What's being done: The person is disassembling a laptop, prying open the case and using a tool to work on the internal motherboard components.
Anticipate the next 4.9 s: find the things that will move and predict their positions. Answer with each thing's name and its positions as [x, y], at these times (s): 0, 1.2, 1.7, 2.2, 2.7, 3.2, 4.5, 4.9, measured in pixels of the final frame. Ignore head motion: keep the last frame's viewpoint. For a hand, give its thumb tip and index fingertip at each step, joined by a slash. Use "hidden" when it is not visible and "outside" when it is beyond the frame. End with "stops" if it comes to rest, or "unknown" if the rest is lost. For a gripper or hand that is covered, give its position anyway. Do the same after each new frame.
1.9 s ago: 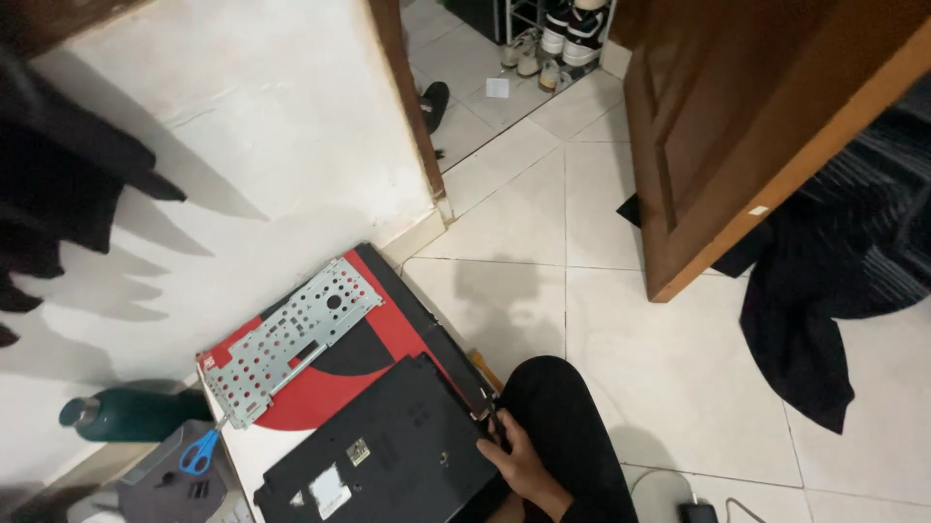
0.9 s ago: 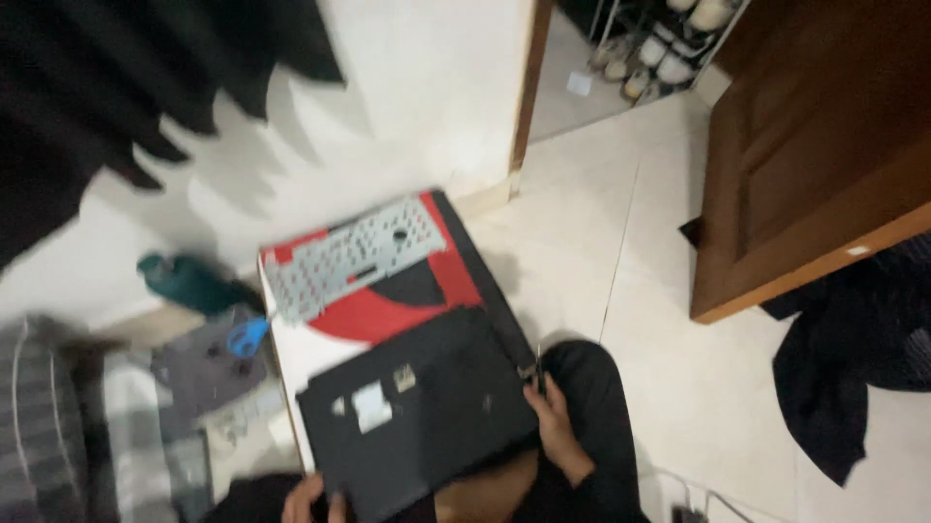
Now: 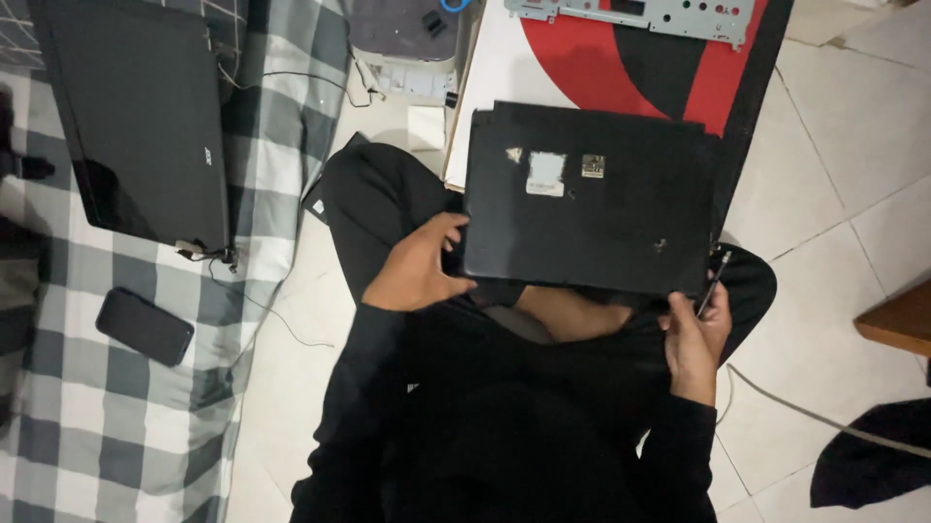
black laptop bottom case with motherboard: [589, 200] [588, 217] [573, 212] [576, 206] [577, 208] [581, 211] stops
left hand: [473, 285]/[465, 217] [481, 148]/[487, 129] [448, 148]/[465, 123] [451, 151]/[458, 129] [449, 147]/[456, 128] [455, 149]/[462, 129] [464, 142]/[467, 116] [472, 140]/[482, 122]
right hand: [671, 294]/[701, 277] [689, 278]/[694, 279] [674, 270]/[665, 259] [674, 269]/[663, 261] [675, 269]/[663, 266] [676, 269]/[664, 270] [672, 271]/[664, 268] [644, 272]/[640, 294]

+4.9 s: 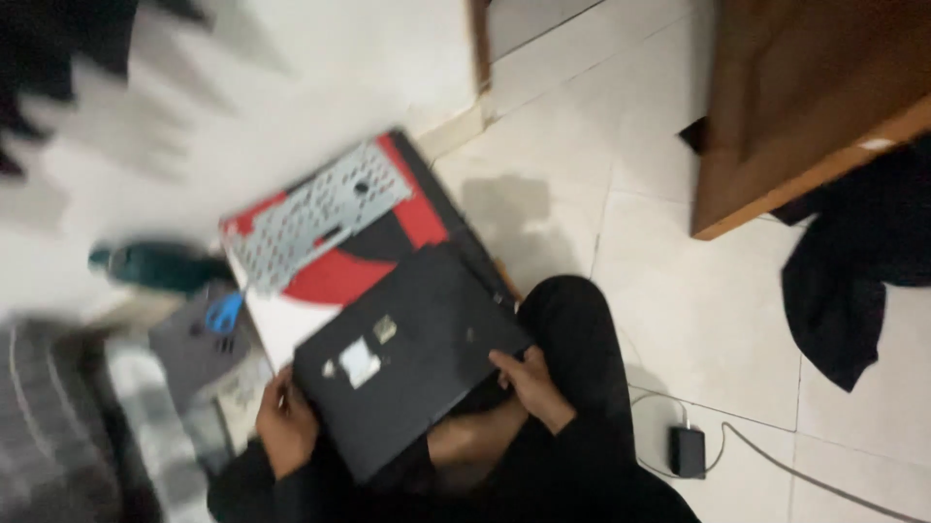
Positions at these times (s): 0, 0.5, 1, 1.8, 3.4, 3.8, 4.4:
black laptop bottom case with motherboard: [412, 359] [405, 346] [388, 353] [392, 351] [397, 354] stops
black precision screwdriver: hidden hidden [516, 370] [466, 450] [427, 444] stops
left hand: [291, 387]/[291, 369] [382, 482]/[318, 427] [362, 486]/[314, 443] [368, 482]/[322, 439] unknown
right hand: [493, 354]/[506, 370] [503, 339]/[510, 354] [503, 373]/[510, 389] [444, 452]/[452, 470] [430, 459]/[429, 462] [413, 451]/[426, 463] [414, 455]/[434, 469]

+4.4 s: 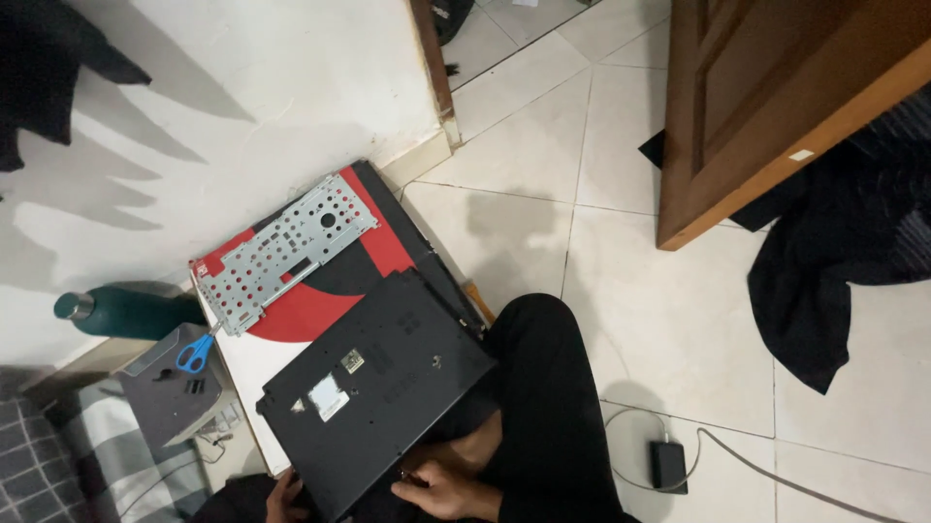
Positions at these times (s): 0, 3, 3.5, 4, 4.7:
black laptop bottom case with motherboard: [375, 389] hidden [405, 370] [381, 384] [352, 384]
black precision screwdriver: [412, 478] hidden hidden [410, 464] [351, 510]

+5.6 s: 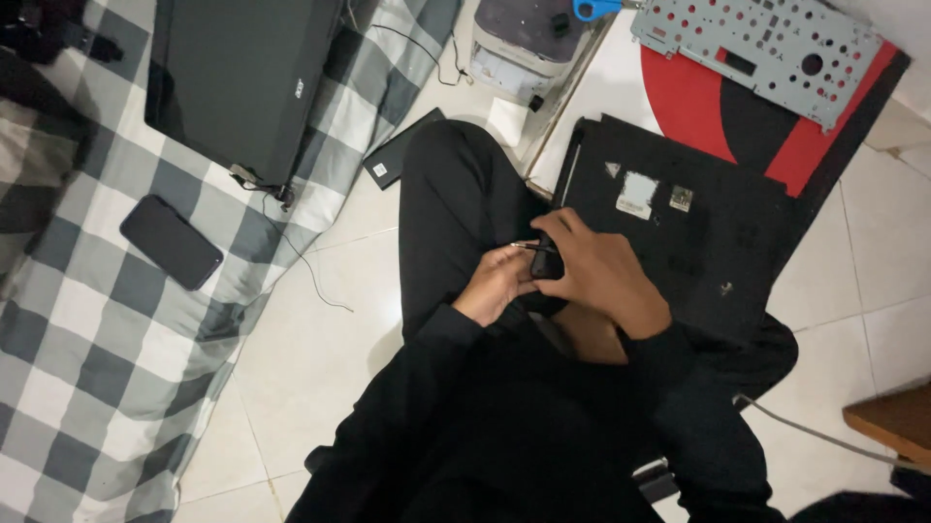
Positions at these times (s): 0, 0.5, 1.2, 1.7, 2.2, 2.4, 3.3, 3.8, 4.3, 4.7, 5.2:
black laptop bottom case with motherboard: [669, 230] [667, 226] [666, 227] [666, 228] [679, 232] [679, 231] [770, 236] [819, 241] outside outside outside
laptop palmrest with keyboard underside: hidden hidden hidden hidden hidden hidden [561, 202] [628, 228] [662, 241] stops
black precision screwdriver: [537, 247] [546, 255] [539, 252] [541, 245] [545, 249] [549, 256] [646, 325] [765, 396] outside outside outside
left hand: [532, 252]/[544, 244] [533, 256]/[548, 244] [533, 253]/[549, 242] [526, 249]/[539, 241] [541, 252]/[542, 245] [540, 257]/[543, 245] [543, 258]/[543, 245] [553, 260]/[551, 246] [550, 259]/[548, 245] [548, 263]/[549, 247] [554, 272]/[545, 243]
right hand: [541, 282]/[537, 227] [540, 291]/[540, 231] [538, 289]/[539, 243] [541, 291]/[549, 248] [550, 289]/[555, 251] [556, 295]/[560, 256] [664, 315]/[640, 269] [733, 349]/[769, 322] outside outside outside

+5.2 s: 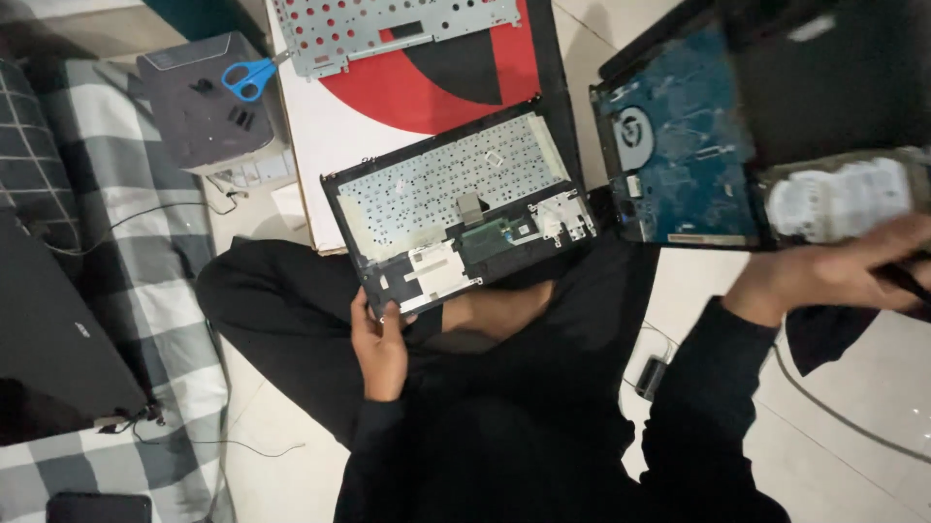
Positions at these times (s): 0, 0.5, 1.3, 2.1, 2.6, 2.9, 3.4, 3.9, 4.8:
black laptop bottom case with motherboard: [756, 123] [626, 171] [457, 222] [454, 214] stops
laptop palmrest with keyboard underside: [458, 208] [423, 224] hidden hidden hidden hidden hidden hidden hidden
black precision screwdriver: [905, 282] [771, 266] [608, 266] [605, 247] [595, 254] [596, 251] [593, 250] [586, 264] [442, 301]
left hand: [389, 305]/[371, 284] [379, 324]/[366, 296] [353, 301]/[340, 278] [385, 290]/[333, 270] [395, 292]/[350, 266] [510, 296]/[503, 255] [504, 269]/[508, 241] [530, 279]/[503, 246] [378, 318]/[384, 306]
right hand: [919, 232]/outside [773, 229]/[763, 192] [564, 241]/[579, 254] [567, 241]/[575, 253] [543, 237]/[565, 240] [538, 237]/[562, 228] [538, 241]/[558, 233] [564, 258]/[569, 261] [465, 309]/[464, 299]

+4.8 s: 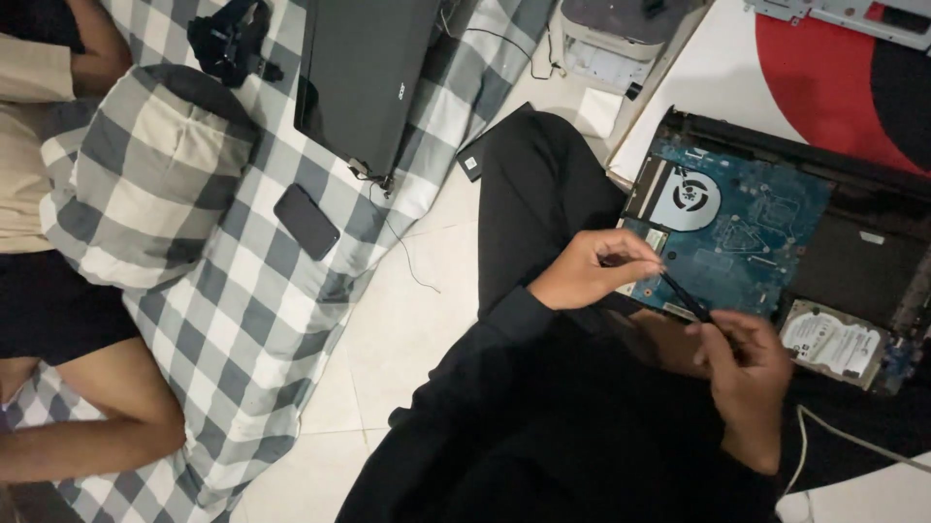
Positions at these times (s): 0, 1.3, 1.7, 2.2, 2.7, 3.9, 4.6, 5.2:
black precision screwdriver: [689, 301] [735, 96] [735, 98] [716, 105] [723, 114] [726, 117] [719, 117] [683, 99]
left hand: [652, 270]/[663, 265] [667, 129]/[681, 125] [673, 128]/[686, 125] [673, 102]/[692, 88] [743, 92]/[752, 100] [743, 102]/[744, 105] [732, 105]/[736, 106] [698, 105]/[694, 100]
right hand: [707, 325]/[713, 316] [715, 106]/[712, 92] [718, 108]/[706, 100] [707, 117]/[690, 121] [702, 128]/[692, 121] [703, 129]/[685, 138] [697, 129]/[695, 135] [681, 138]/[693, 132]

